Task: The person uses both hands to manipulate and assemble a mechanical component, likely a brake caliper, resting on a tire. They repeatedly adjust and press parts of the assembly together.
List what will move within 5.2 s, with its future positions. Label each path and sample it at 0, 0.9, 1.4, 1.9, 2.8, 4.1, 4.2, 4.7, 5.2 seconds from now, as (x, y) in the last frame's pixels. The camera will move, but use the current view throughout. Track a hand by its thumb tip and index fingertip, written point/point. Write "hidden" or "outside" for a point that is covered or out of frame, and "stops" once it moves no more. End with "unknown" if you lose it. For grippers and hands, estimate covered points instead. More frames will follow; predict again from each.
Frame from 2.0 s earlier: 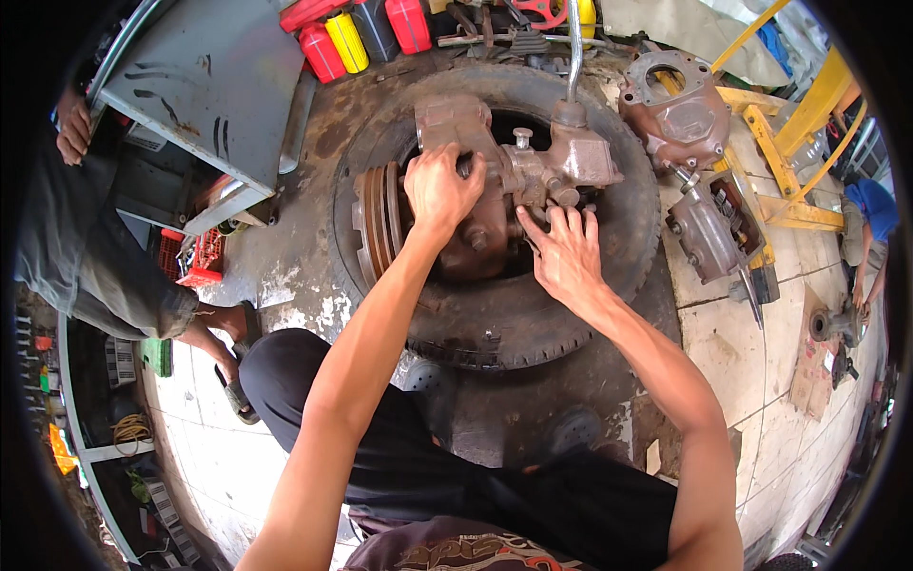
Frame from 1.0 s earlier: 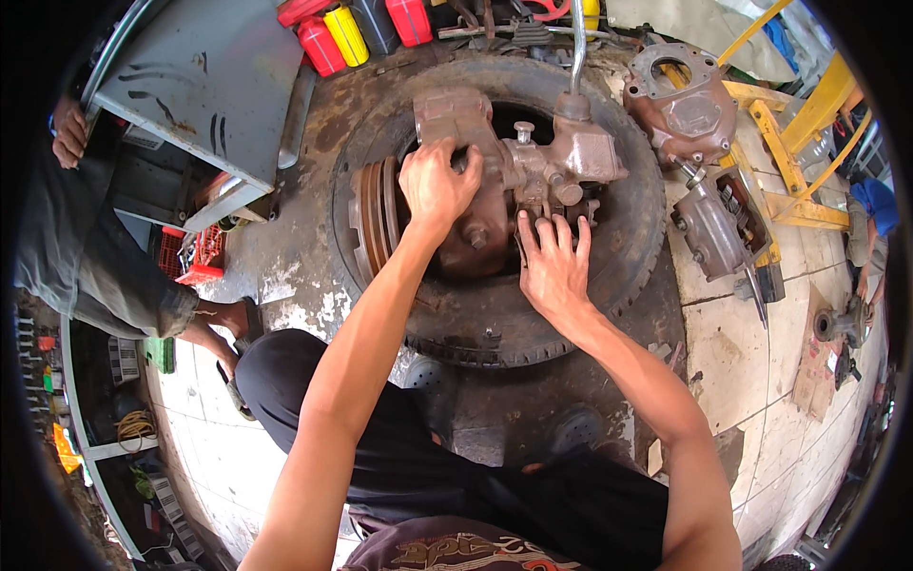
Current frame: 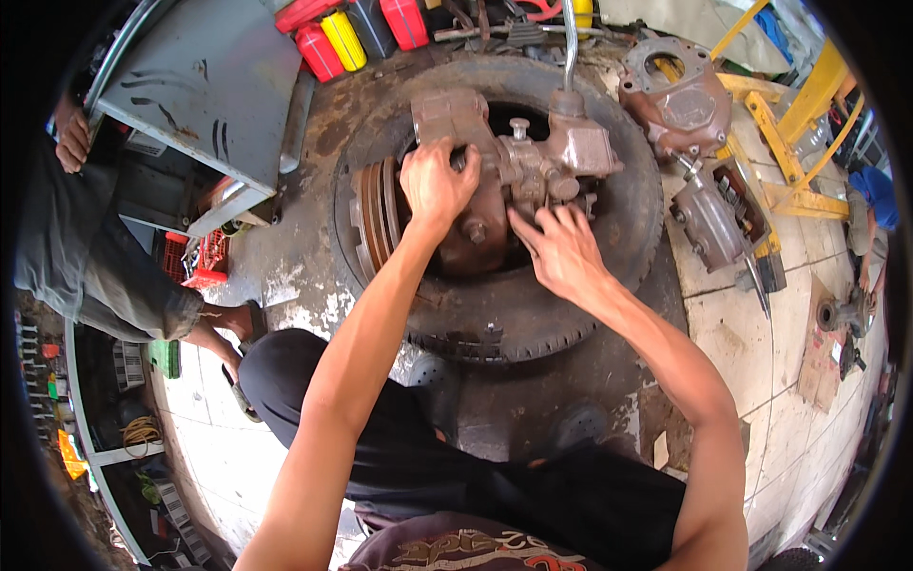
right hand: (533, 242)/(510, 213) (531, 250)/(517, 200) (539, 253)/(515, 204) (538, 255)/(518, 207) (534, 261)/(524, 210) (540, 242)/(519, 202) (540, 243)/(519, 204) (538, 243)/(518, 208) (530, 258)/(528, 216)

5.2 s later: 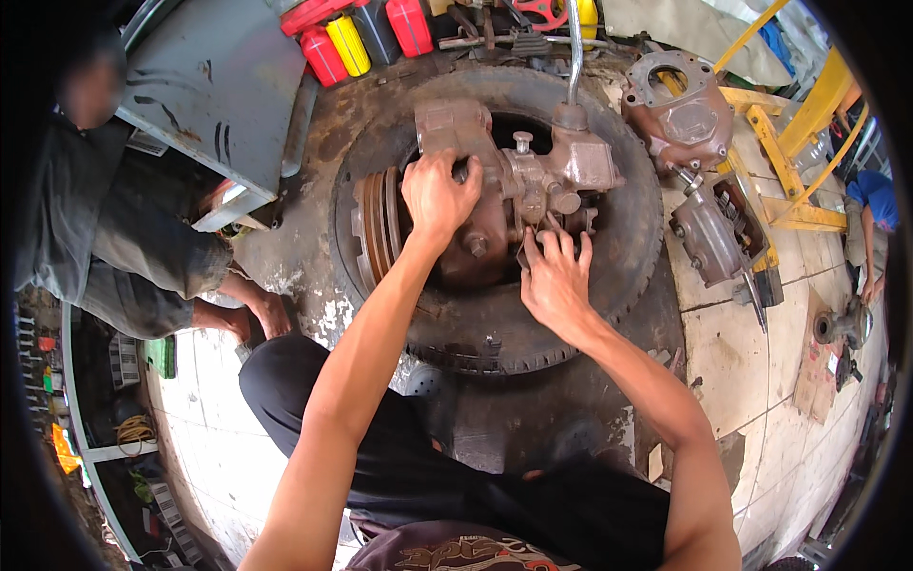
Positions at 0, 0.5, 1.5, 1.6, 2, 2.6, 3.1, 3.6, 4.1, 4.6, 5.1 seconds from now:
brown piece of sandpaper: (532, 244) (531, 233) (536, 235) (535, 241) (536, 236) (539, 238) (539, 233) (541, 232) (541, 219) (534, 244) (530, 225)
right hand: (531, 271)/(530, 229) (524, 269)/(523, 224) (538, 261)/(524, 218) (536, 267)/(522, 224) (537, 266)/(524, 220) (540, 266)/(523, 222) (537, 265)/(525, 222) (540, 271)/(528, 225) (552, 244)/(550, 201) (525, 270)/(523, 233) (529, 254)/(516, 219)

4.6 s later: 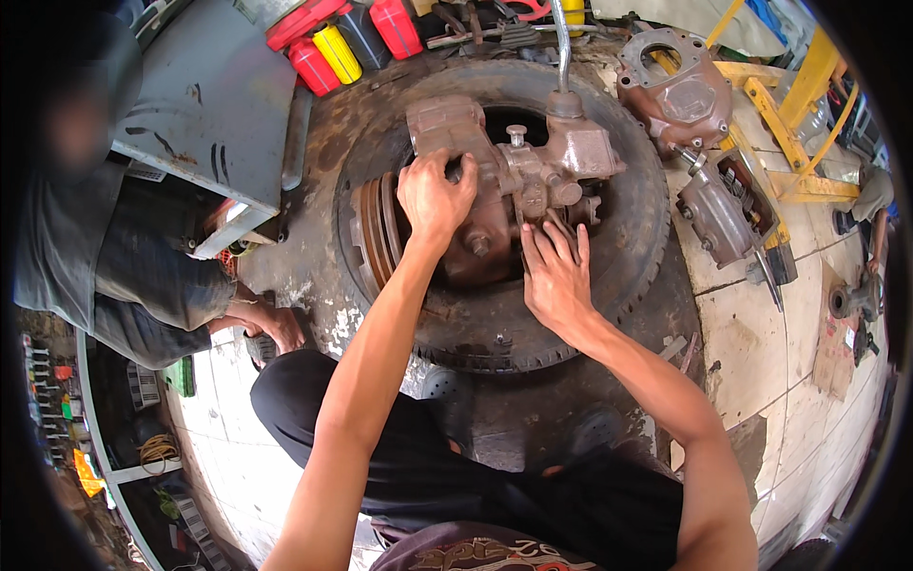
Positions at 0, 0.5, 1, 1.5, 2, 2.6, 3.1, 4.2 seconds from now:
brown piece of sandpaper: (539, 238) (534, 219) (527, 234) (526, 258) (534, 243) (584, 205) (623, 160) (509, 206)
left hand: (472, 157)/(455, 156) (470, 155)/(453, 156) (468, 155)/(450, 155) (465, 156)/(448, 158) (472, 155)/(453, 158) (502, 140)/(476, 133) (532, 175)/(510, 145) (501, 162)/(494, 147)
right hand: (532, 266)/(527, 228) (535, 249)/(519, 215) (522, 259)/(523, 242) (535, 255)/(525, 234) (552, 243)/(538, 223) (588, 187)/(591, 179) (627, 140)/(641, 133) (492, 189)/(519, 199)

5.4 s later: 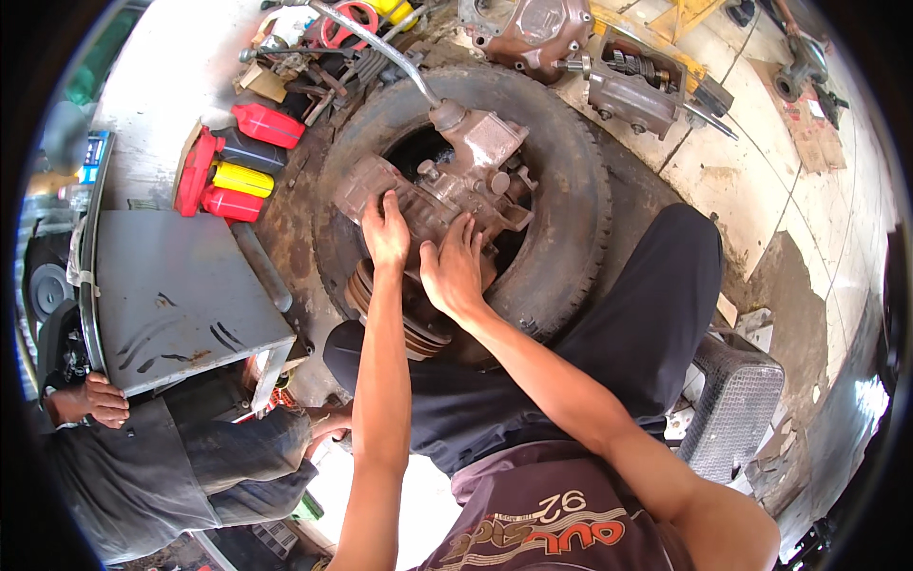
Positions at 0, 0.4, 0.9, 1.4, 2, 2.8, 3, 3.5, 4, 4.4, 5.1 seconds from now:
brown piece of sandpaper: (464, 228) (465, 221) (463, 229) (463, 213) (459, 227) (460, 208) (459, 215) (459, 211) (465, 231) (479, 239) (463, 219)
right hand: (429, 232)/(470, 209) (424, 228)/(471, 206) (422, 225)/(473, 208) (417, 221)/(475, 204) (414, 218)/(473, 207) (418, 212)/(476, 203) (414, 225)/(472, 204) (413, 221)/(476, 203) (449, 237)/(472, 204) (478, 269)/(470, 227) (450, 222)/(470, 207)

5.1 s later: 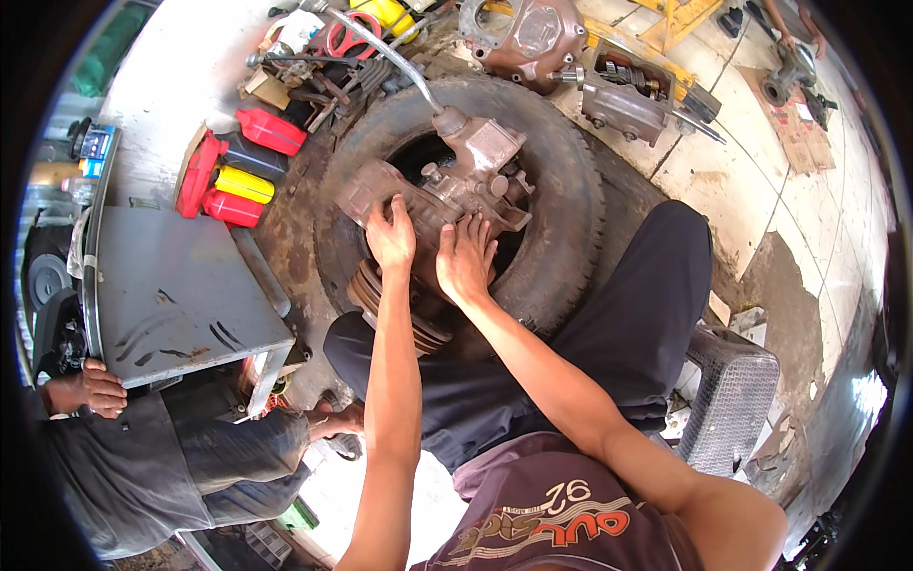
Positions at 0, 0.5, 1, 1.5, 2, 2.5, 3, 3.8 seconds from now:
brown piece of sandpaper: (465, 224) (478, 226) (469, 222) (505, 195) (478, 208) (468, 215) stops
right hand: (453, 226)/(471, 213) (466, 235)/(479, 212) (454, 220)/(467, 214) (501, 204)/(504, 196) (458, 211)/(483, 202) (448, 216)/(485, 202) (447, 228)/(474, 209) (449, 227)/(476, 206)

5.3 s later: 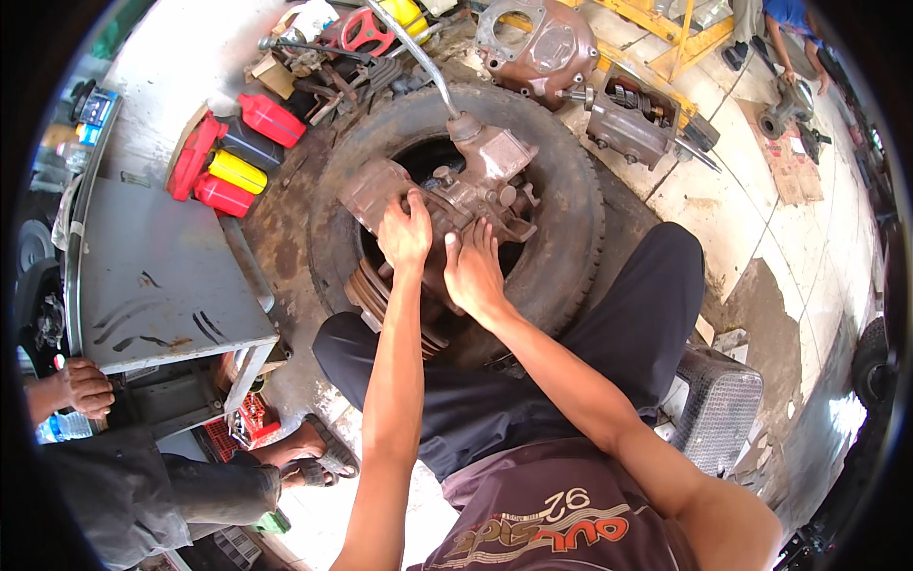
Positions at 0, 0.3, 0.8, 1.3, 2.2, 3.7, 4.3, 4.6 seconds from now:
brown piece of sandpaper: (472, 230) (475, 209) (501, 222) (500, 228) (470, 232) (482, 230) (480, 243) (483, 242)
right hand: (450, 236)/(475, 222) (454, 216)/(480, 204) (500, 228)/(499, 221) (495, 236)/(503, 216) (431, 223)/(484, 218) (442, 240)/(484, 219) (458, 255)/(482, 225) (475, 248)/(483, 230)

